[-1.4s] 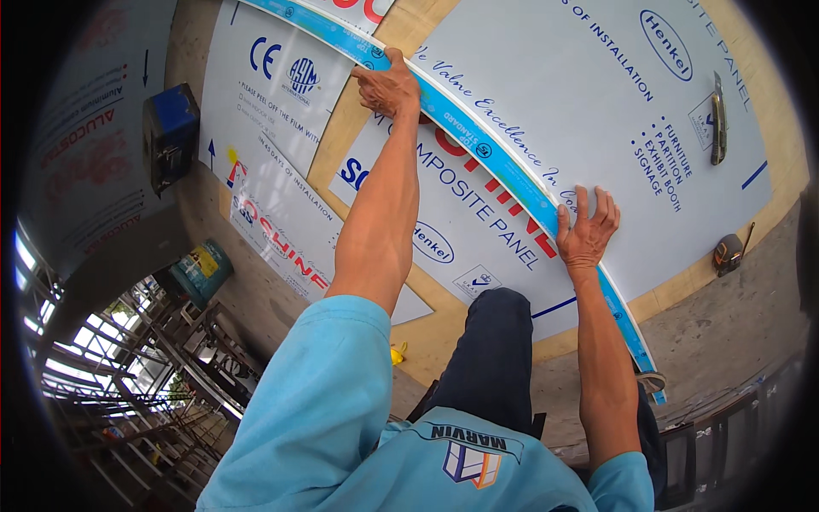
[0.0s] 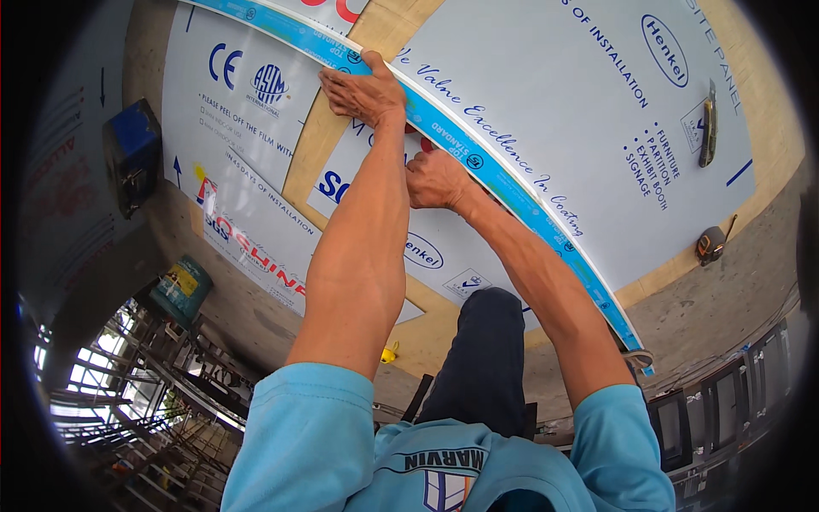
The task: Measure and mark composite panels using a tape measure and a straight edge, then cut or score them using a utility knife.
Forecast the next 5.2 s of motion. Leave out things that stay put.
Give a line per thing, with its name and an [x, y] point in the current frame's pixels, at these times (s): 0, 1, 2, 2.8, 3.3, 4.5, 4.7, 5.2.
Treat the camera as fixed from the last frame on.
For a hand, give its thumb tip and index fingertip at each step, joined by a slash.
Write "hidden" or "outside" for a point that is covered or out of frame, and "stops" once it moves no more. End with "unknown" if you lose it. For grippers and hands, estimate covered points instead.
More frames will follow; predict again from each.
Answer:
utility knife: [708, 125] [708, 125] [708, 125] [715, 119] [719, 115] [409, 80] [449, 111] [593, 272]
long blue and white straight edge: [454, 141] [443, 132] [447, 146] [531, 212] [446, 152] [398, 92] [427, 128] [442, 163]
left hand: [368, 51]/[321, 72] [365, 50]/[320, 71] [358, 49]/[328, 75] [326, 46]/[302, 76] [337, 63]/[316, 75] [354, 65]/[326, 77] [348, 62]/[321, 72] [321, 58]/[307, 75]
right hand: [394, 182]/[417, 183] [372, 169]/[367, 156] [374, 165]/[392, 170] [651, 309]/[640, 316] [689, 123]/[713, 120] [432, 118]/[444, 93] [462, 145]/[474, 120] [593, 295]/[598, 275]

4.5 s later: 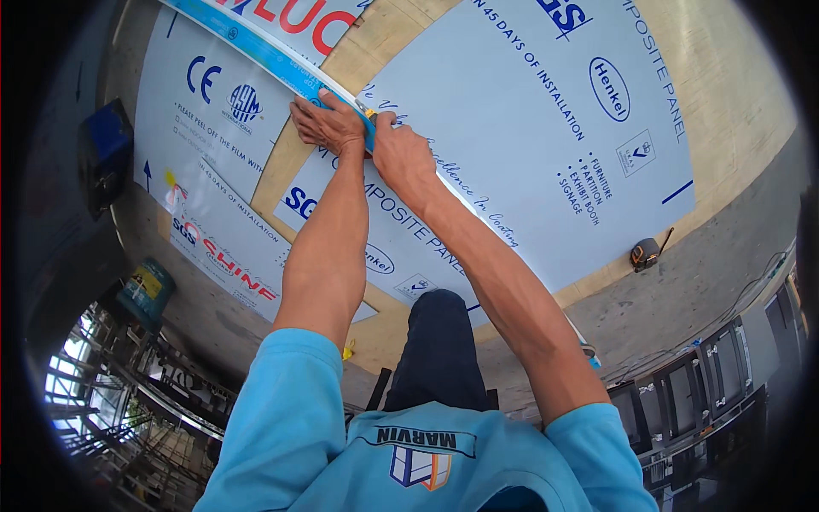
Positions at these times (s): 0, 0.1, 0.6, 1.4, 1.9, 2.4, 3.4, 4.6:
utility knife: [370, 115] [400, 143] [520, 273] [391, 127] [373, 112] [531, 282] [374, 110] [640, 354]
long blue and white straight edge: [358, 118] [382, 151] [393, 177] [378, 138] [361, 113] [395, 165] [374, 135] [417, 161]
left hand: [321, 91]/[295, 98] [317, 88]/[290, 94] [291, 81]/[276, 94] [320, 86]/[295, 93] [322, 89]/[296, 97] [308, 84]/[290, 94] [323, 90]/[296, 96] [309, 74]/[287, 84]
right hand: [387, 145]/[399, 123] [411, 170]/[423, 148] [529, 296]/[534, 279] [406, 149]/[416, 145] [385, 144]/[399, 129] [538, 299]/[543, 285] [383, 133]/[395, 120] [632, 363]/[636, 364]

